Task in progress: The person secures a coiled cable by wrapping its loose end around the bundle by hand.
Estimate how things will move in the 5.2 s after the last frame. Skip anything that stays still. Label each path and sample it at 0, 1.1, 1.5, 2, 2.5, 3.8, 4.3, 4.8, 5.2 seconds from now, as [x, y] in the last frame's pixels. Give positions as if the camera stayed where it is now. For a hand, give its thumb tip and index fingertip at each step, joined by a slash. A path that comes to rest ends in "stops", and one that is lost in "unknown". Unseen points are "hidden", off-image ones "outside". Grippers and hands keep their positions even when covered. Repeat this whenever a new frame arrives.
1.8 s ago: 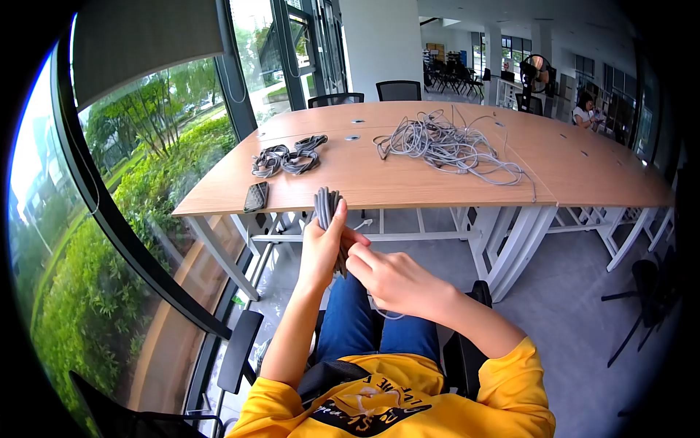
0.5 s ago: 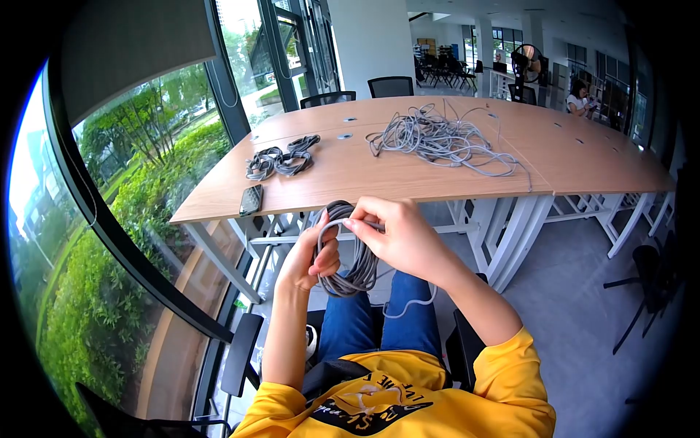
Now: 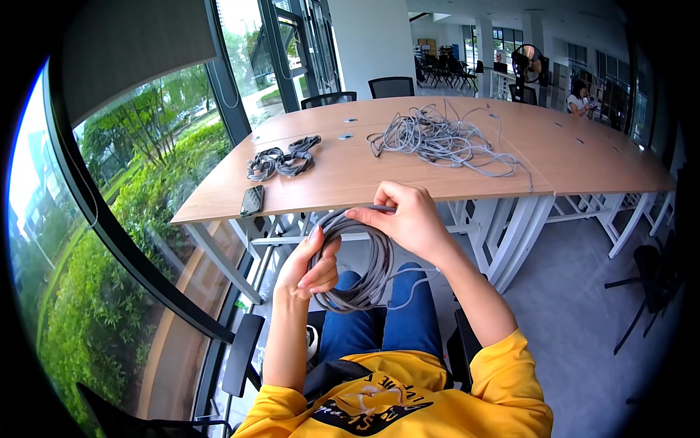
coiled gray network cable: [353, 257] [359, 245] [356, 229] [357, 231] [363, 238] [372, 235] [365, 252] [363, 261] [369, 251]
left hand: [312, 224]/[319, 255] [316, 229]/[331, 261] [345, 221]/[339, 225] [343, 222]/[344, 238] [363, 247]/[348, 272] [376, 258]/[367, 259] [354, 264]/[367, 284] [315, 246]/[377, 286] [350, 271]/[368, 286]
right hand: [354, 215]/[386, 213] [366, 215]/[366, 206] [371, 202]/[373, 197] [371, 195]/[373, 196] [376, 205]/[377, 216] [378, 193]/[376, 194] [361, 208]/[363, 216] [357, 210]/[365, 225] [358, 202]/[372, 214]

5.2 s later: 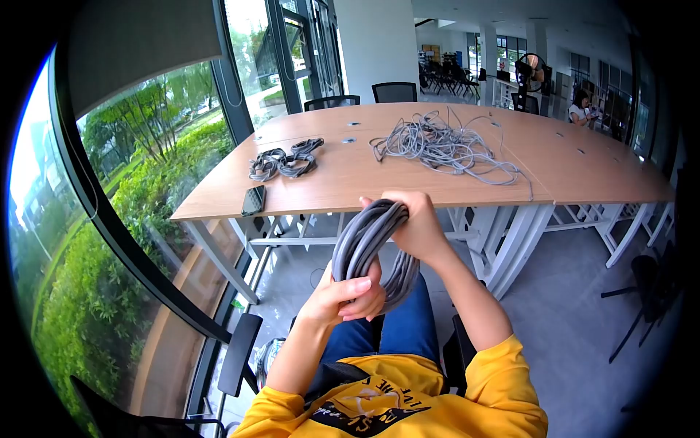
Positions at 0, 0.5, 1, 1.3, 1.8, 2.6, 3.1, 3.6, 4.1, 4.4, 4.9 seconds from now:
coiled gray network cable: [374, 254] [365, 262] [295, 233] [247, 221] [228, 220] [313, 232] [353, 259] [349, 259] [354, 272] [356, 274] [362, 283]
left hand: [357, 274]/[373, 289] [344, 267]/[386, 235] [236, 227]/[259, 186] [195, 230]/[205, 182] [174, 232]/[180, 190] [330, 219]/[333, 232] [305, 224]/[324, 261] [322, 243]/[317, 269] [297, 256]/[302, 287] [304, 257]/[306, 284] [307, 247]/[316, 282]
right hand: [364, 205]/[377, 218] [361, 238]/[356, 225] [371, 247]/[367, 260] [371, 255]/[367, 263] [384, 282]/[373, 279] [344, 265]/[346, 256] [348, 239]/[361, 230] [367, 195]/[378, 196] [358, 239]/[348, 223] [354, 223]/[350, 238] [345, 240]/[358, 248]

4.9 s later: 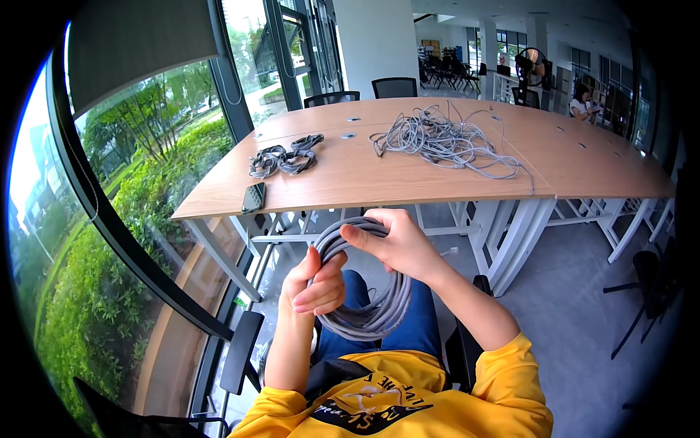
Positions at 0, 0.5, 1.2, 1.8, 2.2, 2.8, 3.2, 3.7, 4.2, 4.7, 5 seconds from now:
coiled gray network cable: [361, 278] [348, 247] [345, 244] [348, 249] [353, 252] [355, 258] [364, 277] [376, 302] [383, 300] [310, 264] [272, 257]
left hand: [306, 243]/[314, 278] [295, 213]/[303, 241] [316, 219]/[318, 233] [305, 215]/[321, 217] [308, 203]/[337, 207] [321, 231]/[329, 259] [359, 273]/[355, 293] [353, 303]/[373, 314] [357, 291]/[395, 304] [230, 247]/[291, 197] [186, 245]/[229, 187]
right hand: [343, 235]/[357, 243] [354, 291]/[367, 252] [334, 295]/[348, 285] [327, 313]/[347, 294] [331, 305]/[352, 290] [349, 315]/[362, 299] [370, 287]/[398, 220] [369, 295]/[377, 265] [370, 268]/[379, 267] [376, 238]/[357, 257] [378, 239]/[385, 247]

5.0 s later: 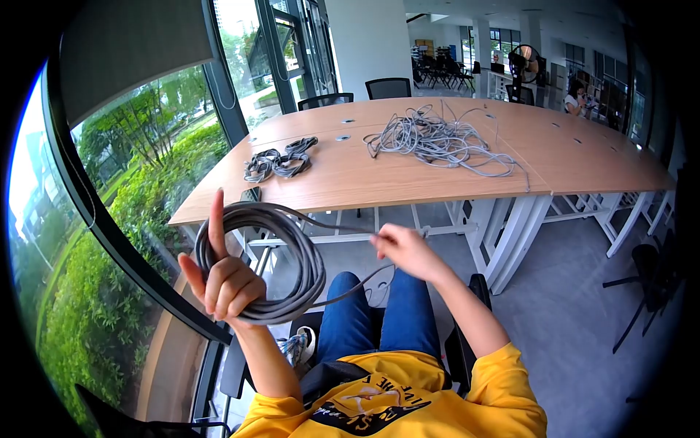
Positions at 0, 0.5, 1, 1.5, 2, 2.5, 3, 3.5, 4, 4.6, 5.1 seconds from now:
coiled gray network cable: [265, 262] [264, 260] [277, 226] [335, 240] [327, 269] [300, 263] [318, 260] [341, 277] [326, 273] [290, 260] [260, 249]
left hand: [180, 251]/[220, 194] [183, 248]/[223, 186] [164, 220]/[218, 133] [290, 219]/[354, 189] [262, 240]/[309, 249] [229, 233]/[275, 195] [258, 225]/[283, 235] [283, 246]/[300, 278] [265, 272]/[324, 219] [221, 270]/[256, 206] [234, 270]/[235, 203]
right hand: [371, 241]/[379, 248] [397, 190]/[398, 195] [454, 85]/[451, 78] [424, 210]/[421, 209] [430, 175]/[433, 184] [429, 174]/[426, 180] [373, 245]/[384, 210] [375, 231]/[366, 217] [362, 259]/[367, 251] [353, 262]/[371, 271] [367, 272]/[371, 288]

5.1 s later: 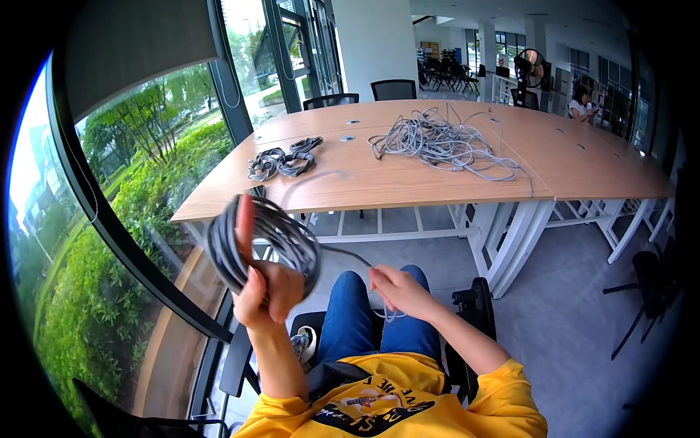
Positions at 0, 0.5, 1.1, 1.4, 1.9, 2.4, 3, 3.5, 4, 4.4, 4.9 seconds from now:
coiled gray network cable: [266, 247] [252, 227] [341, 241] [359, 271] [350, 269] [355, 273] [362, 278] [365, 288] [368, 283] [377, 268] [371, 267]
left hand: [241, 268]/[242, 201] [276, 211]/[258, 190] [351, 241]/[363, 252] [314, 226]/[348, 275] [322, 248]/[332, 278] [315, 262]/[323, 293] [340, 274]/[343, 302] [320, 280]/[337, 298] [329, 256]/[330, 277] [356, 254]/[357, 255] [358, 244]/[353, 253]
right hand: [371, 273]/[375, 289] [385, 290]/[377, 277] [322, 264]/[324, 251] [332, 233]/[343, 217] [379, 243]/[393, 248] [381, 217]/[395, 225] [365, 239]/[377, 186] [354, 274]/[364, 252] [356, 256]/[372, 263] [364, 235]/[376, 239] [365, 232]/[376, 244]

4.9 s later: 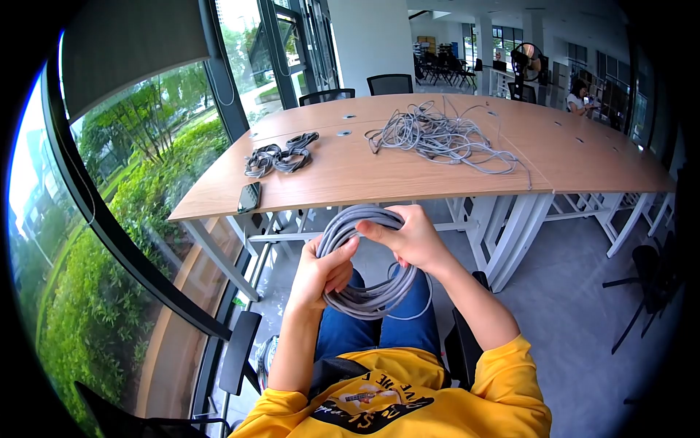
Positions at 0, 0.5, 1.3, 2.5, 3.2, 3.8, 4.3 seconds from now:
coiled gray network cable: [366, 262] [368, 262] [351, 253] [367, 271] [362, 282] stops
left hand: [353, 239]/[348, 248] [358, 252]/[345, 256] [307, 224]/[314, 246] [330, 292]/[335, 290] [324, 287]/[325, 292] [332, 265]/[327, 294] [330, 265]/[388, 282]
right hand: [359, 227]/[372, 239] [358, 229]/[370, 235] [381, 258]/[405, 204] [369, 259]/[385, 179] [375, 257]/[367, 234] [366, 251]/[369, 239] [358, 250]/[362, 240]

